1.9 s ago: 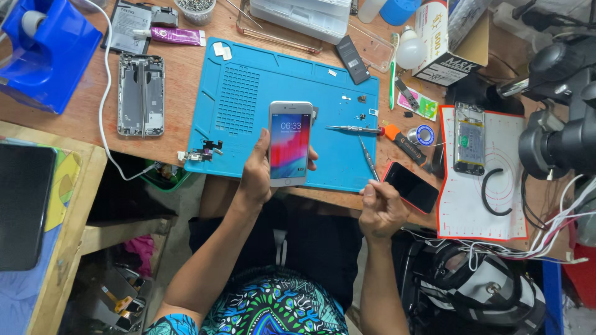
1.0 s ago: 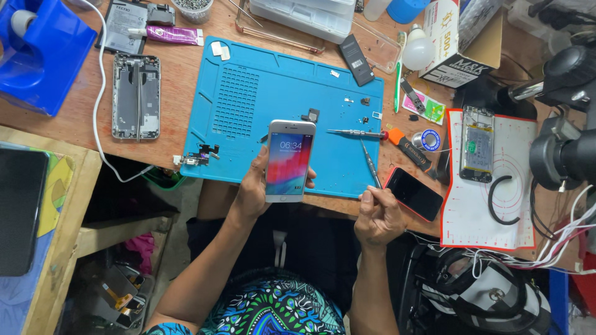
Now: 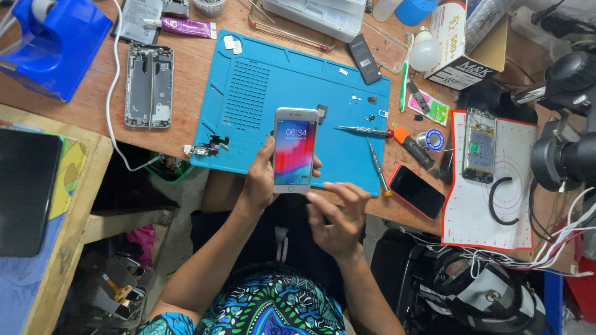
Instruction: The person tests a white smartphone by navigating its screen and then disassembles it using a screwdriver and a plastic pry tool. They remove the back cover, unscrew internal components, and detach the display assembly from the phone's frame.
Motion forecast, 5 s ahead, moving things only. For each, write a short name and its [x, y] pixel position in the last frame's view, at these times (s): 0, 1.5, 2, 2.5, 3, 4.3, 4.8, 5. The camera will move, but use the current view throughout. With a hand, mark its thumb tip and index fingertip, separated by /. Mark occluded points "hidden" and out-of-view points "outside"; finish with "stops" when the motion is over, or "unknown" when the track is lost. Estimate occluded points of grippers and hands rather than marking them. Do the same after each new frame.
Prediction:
white smartphone: [294, 151] [285, 182] [285, 182] [277, 186] [291, 154] [331, 141] [325, 139] [321, 137]
left hand: [269, 137]/[307, 140] [257, 166]/[301, 172] [260, 163]/[303, 169] [251, 170]/[292, 172] [266, 139]/[306, 140] [310, 129]/[345, 133] [304, 132]/[337, 128] [300, 132]/[330, 127]
right hand: [310, 203]/[312, 196] [291, 231]/[296, 228] [290, 220]/[284, 220] [299, 221]/[320, 200] [311, 133]/[307, 111] [360, 123]/[351, 104] [349, 120]/[344, 94] [341, 121]/[344, 88]

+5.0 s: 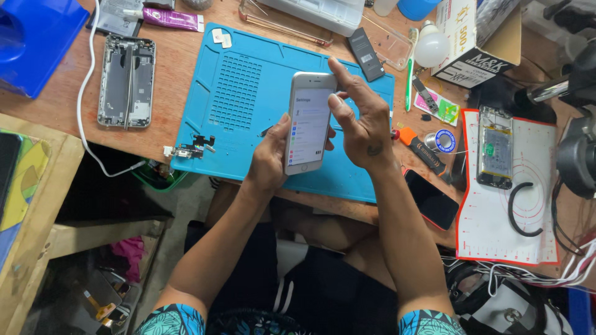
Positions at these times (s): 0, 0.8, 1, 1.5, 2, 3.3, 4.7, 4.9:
white smartphone: [309, 124] [308, 128] [318, 121] [312, 118] [304, 115] [293, 112] stops
left hand: [283, 117]/[320, 112] [290, 131]/[312, 100] [294, 117]/[323, 96] [284, 111]/[325, 105] [275, 108]/[319, 103] [263, 108]/[310, 101] [268, 109]/[310, 104] [263, 107]/[304, 101]
right hand: [333, 100]/[335, 60] [345, 111]/[341, 84] [353, 103]/[349, 78] [344, 111]/[345, 86] [347, 101]/[348, 86] [326, 114]/[323, 97] [326, 119]/[324, 94] [326, 120]/[323, 95]

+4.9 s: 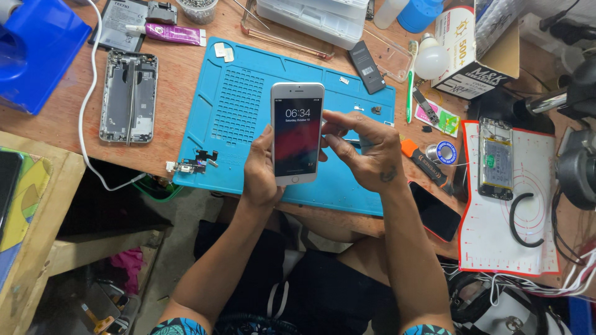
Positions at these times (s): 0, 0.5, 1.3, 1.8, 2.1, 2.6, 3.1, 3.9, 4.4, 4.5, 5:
right hand: [329, 140]/[326, 116] [320, 152]/[324, 111] [296, 177]/[298, 112] [295, 180]/[296, 115] [296, 178]/[298, 113] [300, 178]/[301, 115] [296, 184]/[298, 122] [298, 182]/[309, 103] [308, 167]/[315, 106] stops

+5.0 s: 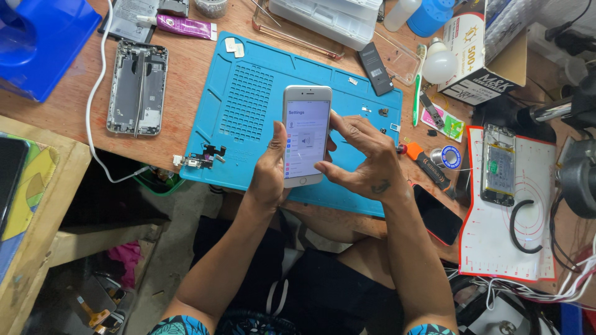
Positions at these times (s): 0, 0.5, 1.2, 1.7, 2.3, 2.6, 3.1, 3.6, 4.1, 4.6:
white smartphone: [306, 137] [305, 137] [307, 137] [307, 136] [306, 136] [315, 141] [324, 147] [299, 123] [299, 159] [336, 139]
left hand: [274, 126]/[322, 124] [274, 127]/[322, 126] [274, 127]/[324, 127] [276, 126]/[325, 126] [275, 126]/[324, 127] [286, 128]/[331, 136] [297, 135]/[341, 141] [271, 126]/[315, 110] [317, 207]/[288, 118] [294, 181]/[287, 127]
right hand: [316, 168]/[329, 110] [316, 168]/[328, 111] [317, 167]/[328, 112] [318, 165]/[330, 111] [318, 163]/[329, 111] [330, 137]/[338, 122] [344, 126]/[347, 128] [344, 137]/[349, 112] [315, 213]/[316, 142] [341, 205]/[333, 143]

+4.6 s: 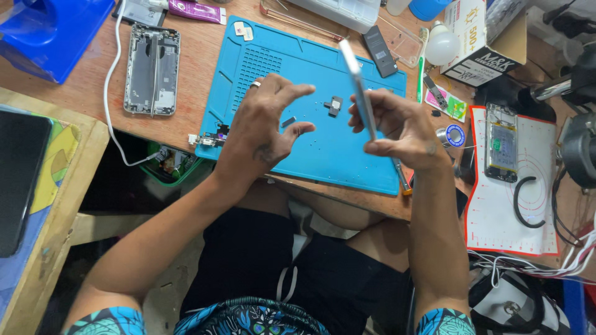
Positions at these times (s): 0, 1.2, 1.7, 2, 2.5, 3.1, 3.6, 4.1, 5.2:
white smartphone: [359, 91] [360, 108] [313, 155] [307, 149] [311, 152] [313, 147] [322, 150] [323, 141] [326, 119]
left hand: [320, 135]/[314, 83] [304, 87]/[295, 39] [305, 186]/[307, 124] [298, 177]/[298, 123] [304, 183]/[302, 127] [305, 173]/[307, 119] [316, 179]/[316, 123] [312, 172]/[322, 111] [360, 139]/[291, 81]
right hand: [366, 151]/[355, 99] [364, 154]/[364, 103] [328, 181]/[320, 129] [340, 169]/[334, 112] [364, 166]/[348, 118] [362, 159]/[348, 118] [372, 154]/[360, 119] [371, 150]/[355, 111] [369, 160]/[370, 145]

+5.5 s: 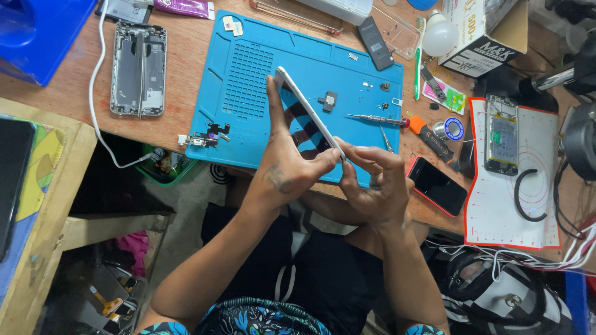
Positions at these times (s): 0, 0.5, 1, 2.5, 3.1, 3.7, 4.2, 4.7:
white smartphone: [306, 116] [294, 116] [292, 111] [272, 126] [260, 123] [270, 134] [269, 128] [268, 125]
left hand: [336, 153]/[260, 77] [326, 149]/[260, 80] [314, 162]/[254, 74] [280, 151]/[258, 89] [267, 134]/[255, 97] [276, 140]/[266, 109] [270, 129]/[274, 115] [277, 133]/[263, 113]
right hand: [343, 162]/[363, 148] [320, 173]/[341, 160] [321, 176]/[319, 136] [298, 180]/[291, 137] [298, 180]/[282, 149] [303, 169]/[288, 151] [312, 175]/[293, 152] [305, 161]/[300, 139]

